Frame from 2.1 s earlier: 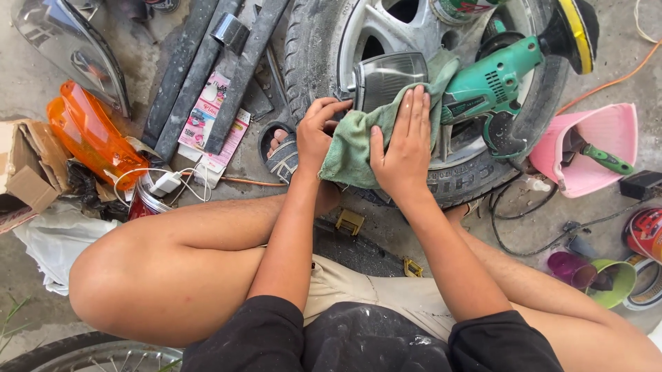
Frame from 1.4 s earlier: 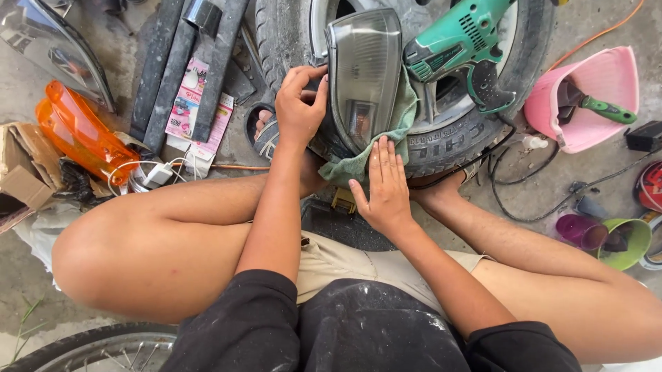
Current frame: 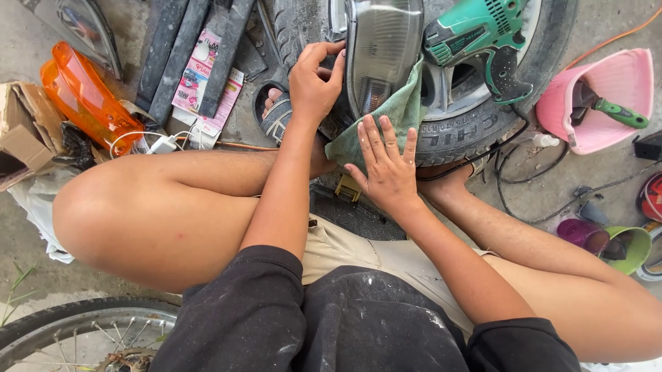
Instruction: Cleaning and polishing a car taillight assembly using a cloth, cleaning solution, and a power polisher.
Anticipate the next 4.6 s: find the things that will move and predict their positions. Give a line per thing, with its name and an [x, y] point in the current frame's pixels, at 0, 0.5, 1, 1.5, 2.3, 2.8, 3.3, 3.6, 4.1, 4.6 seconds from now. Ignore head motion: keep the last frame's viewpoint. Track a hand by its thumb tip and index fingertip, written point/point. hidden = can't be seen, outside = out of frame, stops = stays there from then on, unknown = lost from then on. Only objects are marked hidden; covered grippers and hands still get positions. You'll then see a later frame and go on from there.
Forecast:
green cloth: [388, 124] [387, 132] [369, 110] [379, 81] [385, 47] [383, 80] [385, 51] [386, 83] [378, 53] [382, 83]
clear gray car light assembly: [383, 54] [381, 61] [381, 58] [384, 59] [385, 63] [382, 46] [386, 68] [382, 54] [380, 66] [382, 46]
left hand: [343, 57]/[344, 49] [342, 56]/[342, 52] [341, 57]/[341, 48] [341, 62]/[342, 51] [326, 41]/[333, 63] [339, 40]/[339, 51] [333, 54]/[336, 55] [338, 45]/[341, 54] [333, 45]/[334, 56] [337, 34]/[340, 51]
right hand: [347, 164]/[362, 123] [361, 173]/[373, 134] [333, 141]/[365, 93] [332, 89]/[366, 29] [334, 32]/outside [340, 116]/[365, 62] [330, 53]/outside [336, 125]/[361, 78] [325, 38]/outside [337, 122]/[361, 72]

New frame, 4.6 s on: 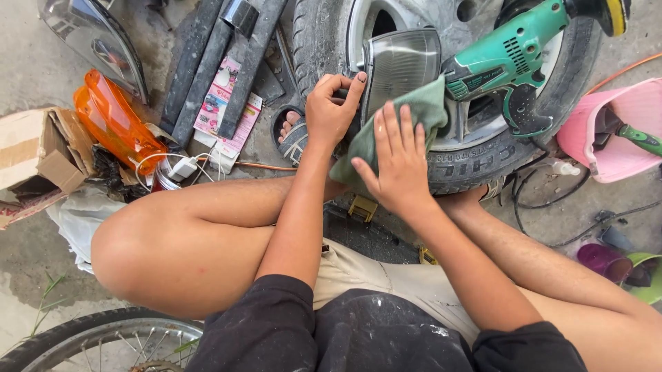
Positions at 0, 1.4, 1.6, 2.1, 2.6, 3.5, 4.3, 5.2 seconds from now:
green cloth: [398, 124] [388, 105] [392, 96] [395, 98] [404, 132] [416, 142] [432, 115] [436, 143]
clear gray car light assembly: [399, 88] [396, 113] [397, 109] [392, 112] [396, 100] [396, 105] stops
left hand: [356, 77]/[357, 91] [352, 97]/[352, 93] [353, 98]/[354, 93] [356, 94]/[355, 93] [357, 92]/[357, 94] [358, 90]/[356, 93] [359, 86]/[357, 93] [352, 98]/[356, 86]
right hand: [353, 160]/[377, 113] [349, 87]/[375, 42] [360, 66]/[387, 30] [377, 66]/[424, 38] [385, 146]/[403, 105] [415, 159]/[403, 124] [431, 52]/[417, 30] [406, 164]/[400, 139]

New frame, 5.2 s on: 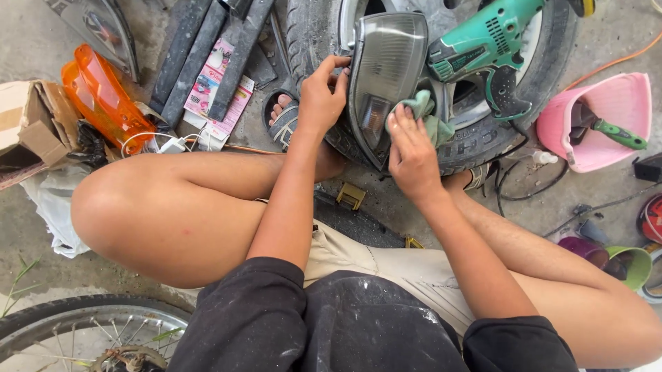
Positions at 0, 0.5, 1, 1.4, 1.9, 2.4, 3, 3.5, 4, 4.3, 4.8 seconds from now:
green cloth: [424, 119] [415, 145] [413, 129] [413, 139] [415, 115] [409, 115] [408, 96] [399, 108] [402, 80] [397, 72] [401, 76]
right hand: [396, 141]/[390, 115] [375, 187]/[367, 161] [369, 135]/[361, 109] [381, 173]/[369, 148] [376, 118]/[367, 89] [383, 116]/[373, 87] [377, 89]/[365, 63] [365, 102]/[348, 80] [370, 50]/[356, 32] [373, 28]/[359, 16] [392, 28]/[382, 15]

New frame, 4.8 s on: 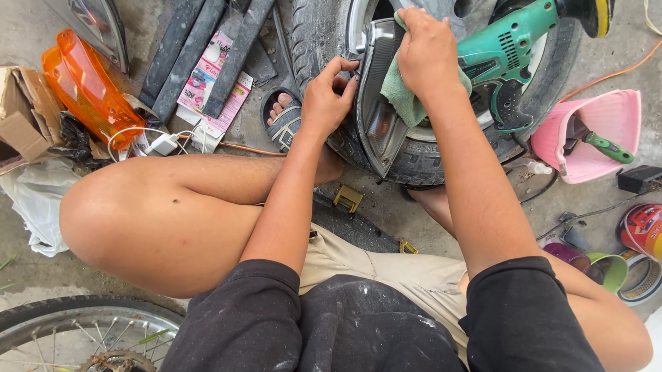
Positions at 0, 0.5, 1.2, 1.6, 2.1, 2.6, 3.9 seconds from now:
green cloth: [416, 81] [419, 91] [418, 104] [420, 84] [424, 92] [423, 101] [420, 119]
right hand: [410, 30]/[401, 15] [425, 54]/[420, 26] [417, 93]/[411, 55] [423, 38]/[411, 18] [405, 83]/[392, 51] [404, 94]/[388, 65] [389, 130]/[382, 102]

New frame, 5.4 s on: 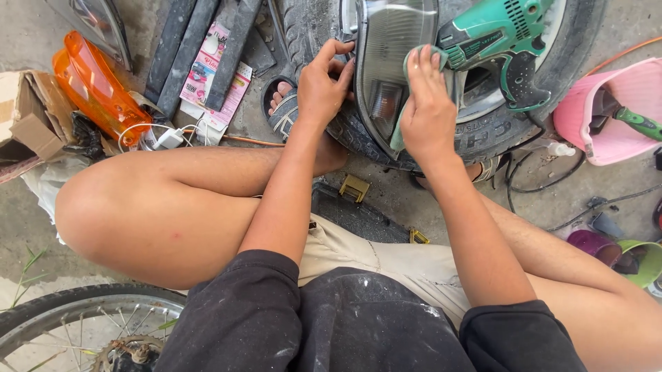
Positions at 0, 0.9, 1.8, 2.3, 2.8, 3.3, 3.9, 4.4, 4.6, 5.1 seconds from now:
green cloth: [422, 91] [434, 124] [431, 87] [420, 55] [424, 51] [425, 90] [421, 70] [420, 50] [424, 43] [426, 50]
right hand: [417, 92]/[413, 52] [401, 161]/[400, 126] [401, 97]/[400, 57] [418, 12]/outside [404, 28]/outside [392, 116]/[385, 80] [401, 65]/[382, 28] [391, 2]/outside [387, 20]/[369, 3] [376, 89]/[362, 60]

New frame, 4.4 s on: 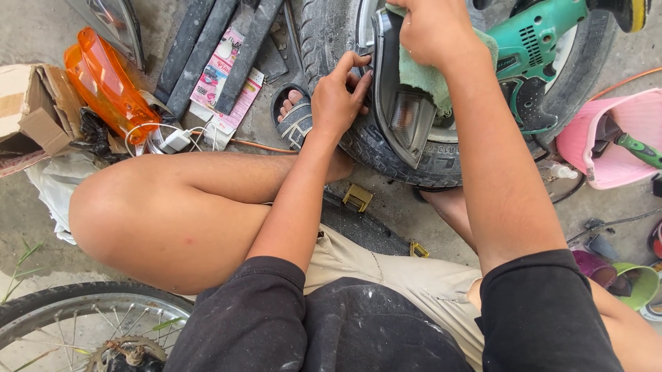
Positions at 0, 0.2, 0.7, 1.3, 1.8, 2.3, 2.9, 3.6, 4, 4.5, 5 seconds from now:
green cloth: [437, 64] [442, 59] [445, 66] [436, 108] [439, 127] [448, 133] [459, 120] [439, 78] [453, 56] [442, 81] [445, 127]
clear gray car light assembly: [408, 85] [411, 86] [413, 76] [412, 72] [412, 77] [412, 75] [409, 77] [407, 82] [409, 80] [410, 76] [412, 74]
right hand: [411, 16]/[393, 2] [407, 34]/[390, 16] [392, 101]/[381, 71] [391, 149]/[382, 115] [400, 176]/[389, 147] [415, 180]/[405, 155] [424, 151]/[420, 118] [439, 40]/[424, 7] [443, 2]/[436, 2] [425, 91]/[409, 48] [409, 164]/[403, 129]

